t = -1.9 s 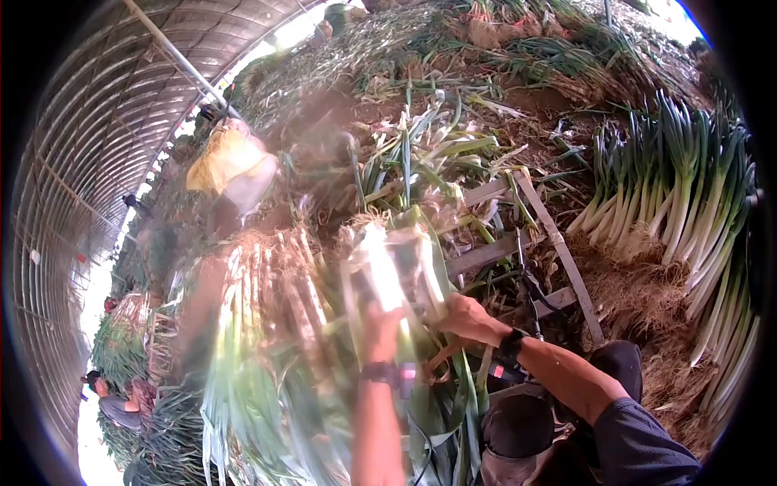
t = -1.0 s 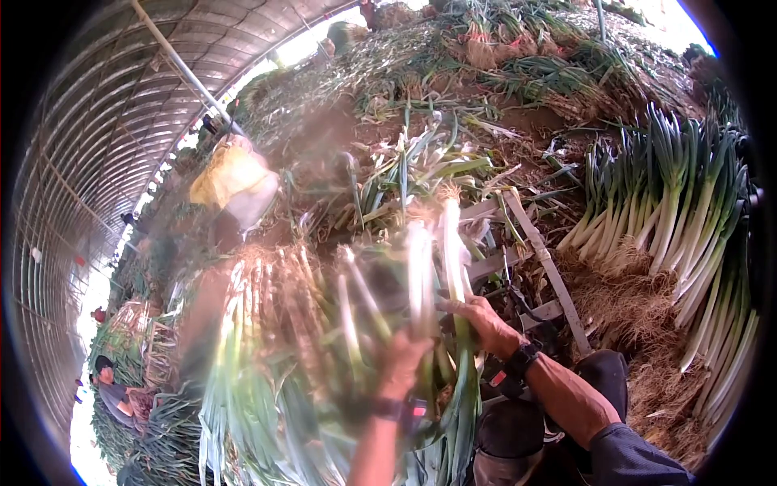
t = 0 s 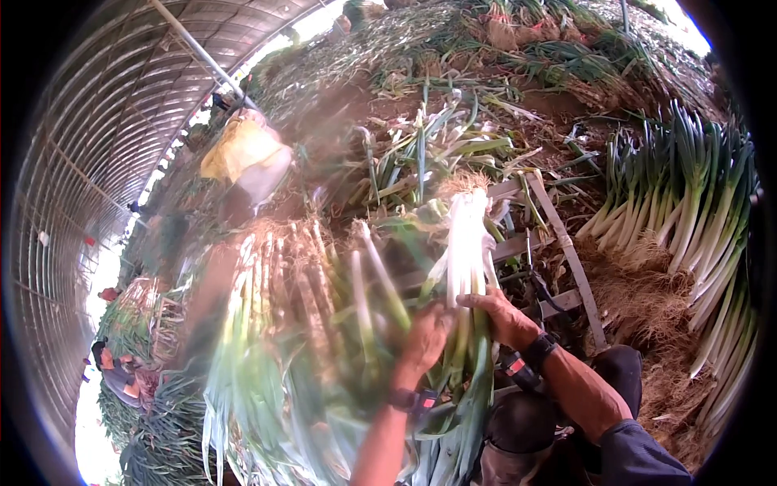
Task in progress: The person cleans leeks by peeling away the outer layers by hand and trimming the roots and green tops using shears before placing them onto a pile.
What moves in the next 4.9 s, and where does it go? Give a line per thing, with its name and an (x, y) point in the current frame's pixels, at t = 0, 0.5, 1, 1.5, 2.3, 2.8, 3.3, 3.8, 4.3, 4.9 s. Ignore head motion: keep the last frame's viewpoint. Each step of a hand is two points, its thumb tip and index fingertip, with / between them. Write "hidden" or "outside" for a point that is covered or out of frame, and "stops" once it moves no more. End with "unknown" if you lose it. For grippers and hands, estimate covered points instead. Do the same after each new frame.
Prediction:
bunch of white-stalked leeks: (466, 313) (466, 315) (466, 315) (460, 317) (446, 316) (424, 384) (436, 416) (458, 435) (427, 459) (406, 468)
handful of leek peelings: hidden hidden hidden hidden hidden hidden (511, 271) (538, 241) (579, 184) hidden
left hand: (448, 313)/(445, 305) (369, 325)/(353, 316) (396, 305)/(380, 300) (441, 330)/(422, 320) (469, 345)/(472, 336) (449, 394)/(445, 383) (471, 435)/(455, 417) (482, 462)/(472, 431) outside/(438, 472) outside/(421, 483)
right hand: (464, 308)/(457, 302) (470, 316)/(456, 300) (464, 303)/(457, 298) (466, 318)/(457, 306) (435, 322)/(454, 317) (459, 374)/(471, 314) (499, 225)/(498, 196) (537, 178)/(508, 149) (589, 164)/(573, 145) (445, 284)/(433, 270)

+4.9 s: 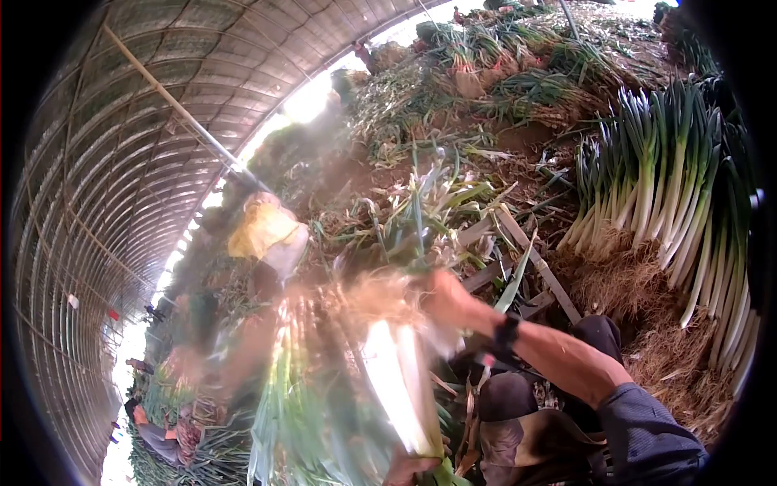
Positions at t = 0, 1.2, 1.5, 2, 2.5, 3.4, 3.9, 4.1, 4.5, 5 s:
bunch of white-stalked leeks: (419, 443) (399, 463) (391, 463) (386, 454) (353, 436) (236, 364) (181, 308) (141, 289) (169, 283) (247, 283)
handful of leek skins and leaves: hidden (415, 269) (430, 239) (401, 149) (422, 270) (422, 270) (422, 270) (422, 270) hidden hidden
withered leek leaf: hidden hidden hidden hidden hidden hidden hidden (460, 356) (430, 266) hidden
left hand: (420, 465)/(435, 459) (411, 468)/(417, 458) (393, 478)/(402, 476) (397, 468)/(389, 452) (361, 453)/(359, 433) (228, 354)/(233, 331) (167, 283)/(173, 273) (117, 259)/(131, 255) (153, 250)/(148, 253) (252, 258)/(227, 258)
right hand: (419, 295)/(410, 288) (431, 254)/(424, 262) (434, 223)/(428, 219) (406, 179)/(400, 165) (417, 456)/(394, 444) (442, 413)/(445, 408) (466, 384)/(465, 381) (485, 352)/(487, 347) (444, 251)/(434, 253) (319, 331)/(332, 306)

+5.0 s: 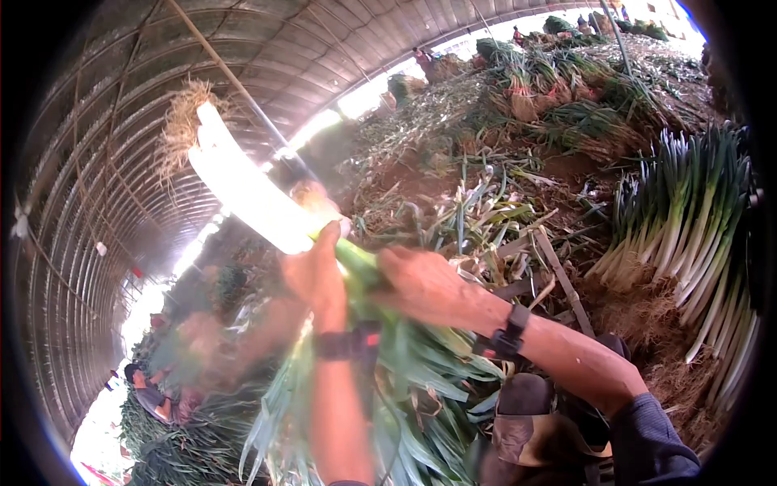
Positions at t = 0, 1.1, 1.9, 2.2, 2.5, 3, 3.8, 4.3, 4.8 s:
bunch of white-stalked leeks: (322, 243) (331, 303) (363, 303) (368, 301) (348, 292) (348, 297) (289, 307) (314, 235) (527, 347)
torn green leek leaves: hidden (412, 298) (411, 313) (430, 315) (446, 317) (437, 372) (464, 372) hidden hidden
left hand: (329, 223)/(303, 220) (338, 289)/(323, 266) (365, 288)/(352, 264) (381, 291)/(361, 269) (354, 275)/(336, 264) (348, 273)/(333, 268) (283, 287)/(277, 289) (321, 203)/(290, 198) (570, 345)/(574, 324)
right hand: (377, 294)/(392, 275) (436, 316)/(432, 302) (428, 331)/(433, 321) (442, 331)/(436, 326) (474, 326)/(475, 323) (443, 381)/(454, 370) (459, 375)/(459, 366) (500, 275)/(477, 254) (617, 371)/(619, 313)

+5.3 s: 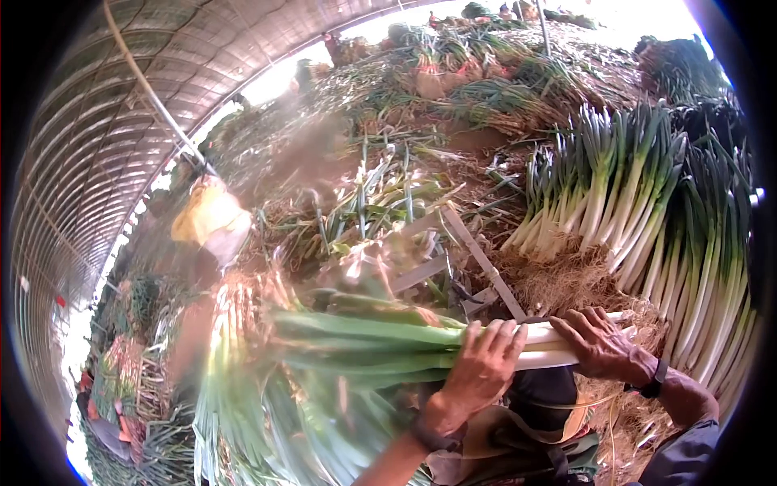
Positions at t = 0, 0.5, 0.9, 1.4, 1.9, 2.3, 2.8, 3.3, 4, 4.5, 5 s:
bunch of white-stalked leeks: (467, 345) (471, 351) (468, 346) (460, 347) (453, 342) (469, 343) (468, 342) (451, 337) (458, 336) (482, 318) (504, 295)
brown-tipped leek leaf: hidden hidden hidden (435, 345) (453, 352) (456, 334) (412, 349) (442, 319) (399, 294) (194, 153) hidden
left hand: (515, 359)/(519, 326) (422, 326)/(423, 320) (238, 281)/(237, 277) (415, 342)/(421, 328) (436, 338)/(432, 327) (446, 338)/(436, 335) (402, 343)/(400, 336) (428, 308)/(428, 288) (414, 302)/(410, 292) (194, 116)/(181, 104) (324, 283)/(334, 297)
right hand: (567, 359)/(556, 321) (569, 348)/(558, 331) (571, 356)/(565, 318) (561, 364)/(558, 319) (573, 355)/(562, 317) (565, 362)/(561, 318) (566, 362)/(562, 316) (574, 356)/(566, 314) (569, 360)/(564, 316) (580, 356)/(577, 308) (581, 360)/(573, 312)

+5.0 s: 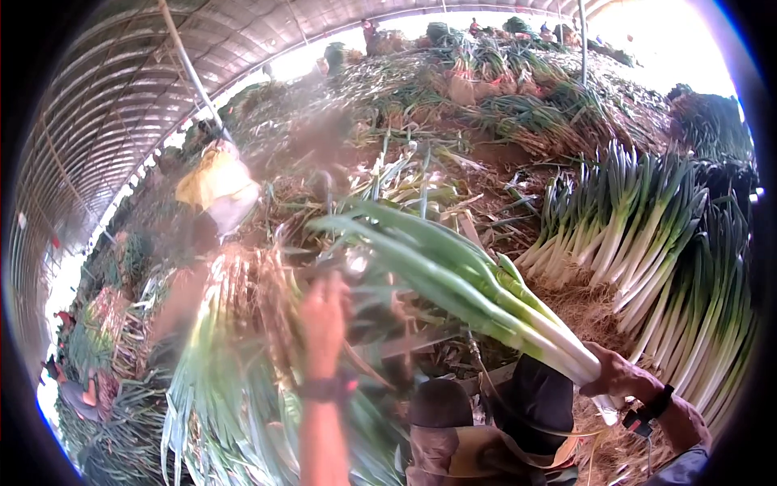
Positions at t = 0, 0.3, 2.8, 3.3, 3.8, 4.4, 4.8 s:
bunch of white-stalked leeks: (516, 318) (521, 316) hidden hidden (510, 322) (503, 320) (493, 323)
left hand: (335, 276)/(343, 292) (421, 341)/(417, 333) (318, 287)/(321, 281) (444, 333)/(449, 321) (460, 332)/(454, 319) (391, 339)/(385, 323) (448, 361)/(444, 339)
right hand: (580, 396)/(579, 348) (577, 398)/(570, 362) unknown

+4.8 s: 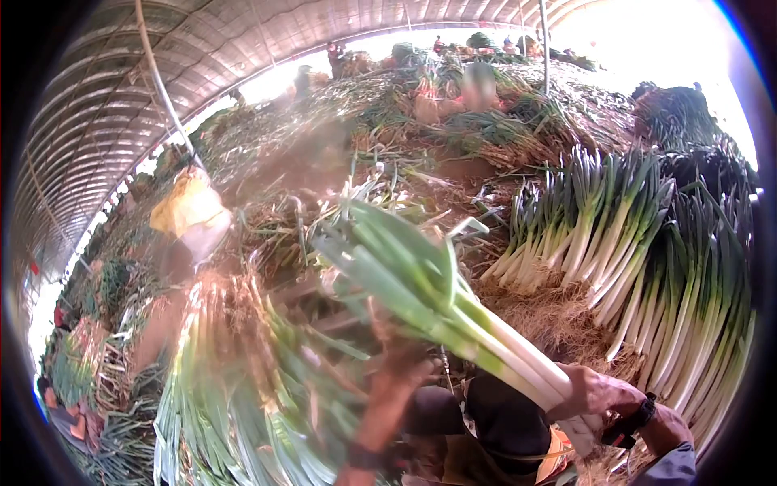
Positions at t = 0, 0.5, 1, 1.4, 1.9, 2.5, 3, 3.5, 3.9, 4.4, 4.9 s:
bunch of white-stalked leeks: (467, 328) (439, 364) (506, 292) (658, 213) (588, 233) stops
pair of unpeeled leeks: (258, 389) (258, 389) (258, 389) (258, 389) (258, 389) (258, 389) (259, 387) (268, 377) (339, 336) (377, 350) (377, 350)
left hand: (428, 366)/(422, 348) (443, 386)/(442, 371) (534, 299)/(525, 272) (590, 267)/(557, 223) (365, 384)/(369, 372) (302, 417)/(280, 410) (292, 400)/(259, 395) (293, 401)/(285, 401) (353, 349)/(346, 343) (377, 362)/(351, 351) (368, 353)/(365, 354)
right hand: (547, 420)/(534, 378) (553, 401)/(542, 360) (572, 367)/(584, 323) (633, 270)/(652, 263) (601, 308)/(600, 298) (457, 370)/(447, 335) (442, 374)/(455, 333) (438, 369)/(455, 326) (434, 369)/(450, 323) (440, 361)/(458, 326) (440, 362)/(459, 326)

